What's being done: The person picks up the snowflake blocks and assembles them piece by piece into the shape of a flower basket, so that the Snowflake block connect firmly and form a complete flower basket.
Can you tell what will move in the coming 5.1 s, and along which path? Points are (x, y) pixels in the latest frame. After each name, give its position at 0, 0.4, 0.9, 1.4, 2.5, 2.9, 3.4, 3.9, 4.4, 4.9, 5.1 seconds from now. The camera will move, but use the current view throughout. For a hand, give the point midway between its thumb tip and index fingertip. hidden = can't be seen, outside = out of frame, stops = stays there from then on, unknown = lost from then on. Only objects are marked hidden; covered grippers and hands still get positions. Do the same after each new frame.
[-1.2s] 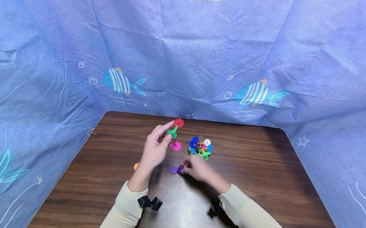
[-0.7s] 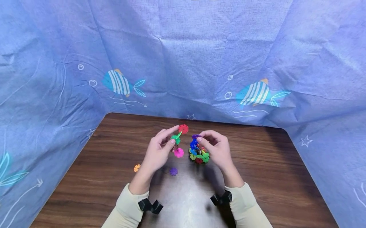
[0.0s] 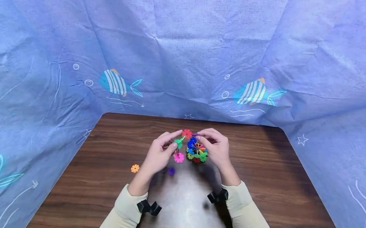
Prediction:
multicolored snowflake block chain (basket handle): (178, 144) (178, 143) (180, 145) (177, 140) (167, 136) (168, 137) (172, 138) (174, 138) (175, 139) (177, 142) (177, 142)
purple snowflake block: (195, 135) (195, 134) (195, 136) (193, 132) (183, 127) (185, 128) (188, 129) (190, 131) (190, 132) stops
purple snowflake block: (171, 171) (171, 171) (171, 171) (171, 171) (169, 171) (170, 165) (193, 136) (198, 132) stops
left hand: (179, 138) (179, 138) (181, 139) (176, 135) (167, 130) (169, 132) (172, 132) (174, 133) (176, 135) (177, 137) (177, 137)
right hand: (198, 136) (198, 136) (196, 138) (197, 135) (169, 173) (171, 165) (195, 136) (201, 131) (200, 131) stops

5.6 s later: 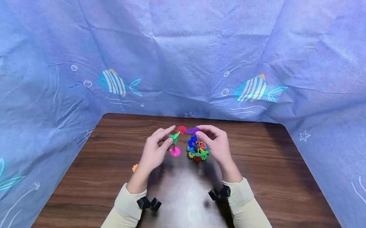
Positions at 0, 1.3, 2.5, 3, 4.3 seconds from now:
multicolored snowflake block chain (basket handle): (174, 139) (164, 135) (178, 146) (180, 151) (181, 147)
purple snowflake block: (189, 131) (175, 121) (186, 131) stops
purple snowflake block: (195, 130) (181, 117) (192, 127) stops
brown snowflake block: hidden (163, 170) (198, 130) stops
left hand: (173, 133) (163, 130) (178, 138) stops
right hand: (198, 130) (165, 168) (200, 132) stops

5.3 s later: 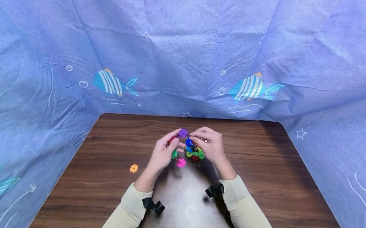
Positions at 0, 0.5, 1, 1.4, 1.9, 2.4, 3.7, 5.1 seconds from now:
multicolored snowflake block chain (basket handle): (174, 153) (174, 155) (173, 156) (173, 156) (173, 157) (173, 157) (149, 151) (151, 142)
purple snowflake block: (178, 136) hidden hidden hidden hidden hidden (156, 134) (155, 124)
purple snowflake block: (183, 133) (183, 134) (182, 134) (181, 135) (182, 136) (182, 135) (161, 131) (160, 120)
brown snowflake block: (189, 136) (189, 136) (188, 135) (188, 135) (188, 137) (188, 136) (168, 133) (168, 120)
orange snowflake block: (134, 168) (134, 168) (134, 168) (134, 168) (134, 168) (134, 168) hidden (162, 164)
left hand: (179, 134) (179, 135) (178, 136) (177, 136) (179, 137) (178, 136) (156, 134) (156, 123)
right hand: (190, 137) (190, 137) (189, 136) (190, 135) (189, 137) (187, 137) (170, 133) (160, 166)

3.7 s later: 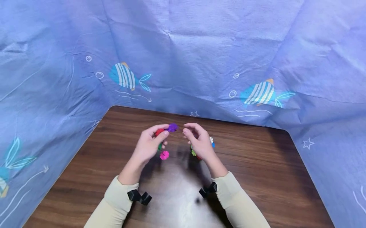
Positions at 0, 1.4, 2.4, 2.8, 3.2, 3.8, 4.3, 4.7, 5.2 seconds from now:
multicolored snowflake block chain (basket handle): (160, 145) (163, 137) (177, 146) (179, 149) (177, 148) (177, 144) (181, 133) (192, 126) (198, 126)
purple snowflake block: (168, 130) (168, 120) (185, 131) (187, 133) (186, 134) (188, 130) (198, 126) (210, 120) (215, 124)
purple snowflake block: (173, 127) (174, 116) (191, 127) (192, 129) (191, 130) (194, 130) (205, 125) (216, 122) (220, 127)
brown snowflake block: (179, 130) (181, 117) (198, 130) (199, 130) (198, 132) (199, 134) (208, 130) (219, 128) (221, 132)
orange snowflake block: hidden (171, 159) (206, 130) (206, 132) (204, 134) (204, 137) (212, 135) (221, 133) (222, 137)
left hand: (168, 129) (169, 118) (186, 130) (188, 133) (187, 133) (188, 129) (178, 119) (191, 140) (196, 136)
right hand: (181, 130) (168, 161) (205, 131) (205, 132) (204, 135) (203, 139) (211, 135) (221, 134) (222, 137)

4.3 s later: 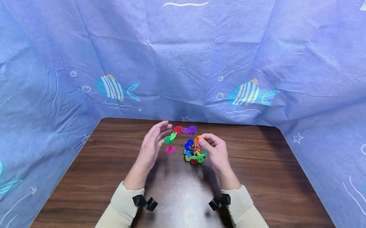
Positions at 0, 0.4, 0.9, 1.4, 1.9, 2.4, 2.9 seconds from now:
multicolored snowflake block chain (basket handle): (169, 139) (180, 131) (187, 131) (187, 134) (187, 136) stops
purple snowflake block: (186, 131) (197, 125) (204, 128) (202, 132) (202, 134) (203, 134) (203, 138)
purple snowflake block: (192, 130) (204, 126) (208, 130) (207, 135) (206, 137) (207, 137) (207, 140)
brown snowflake block: (196, 134) (207, 132) (210, 135) (209, 139) (208, 141) (209, 140) hidden
orange snowflake block: (198, 139) (207, 137) (209, 139) (208, 144) (208, 146) (210, 144) (209, 147)
left hand: (165, 126) (180, 145) (185, 140) (184, 142) (183, 144) stops
right hand: (200, 139) (209, 137) (212, 140) (209, 145) (209, 147) (211, 146) (209, 148)

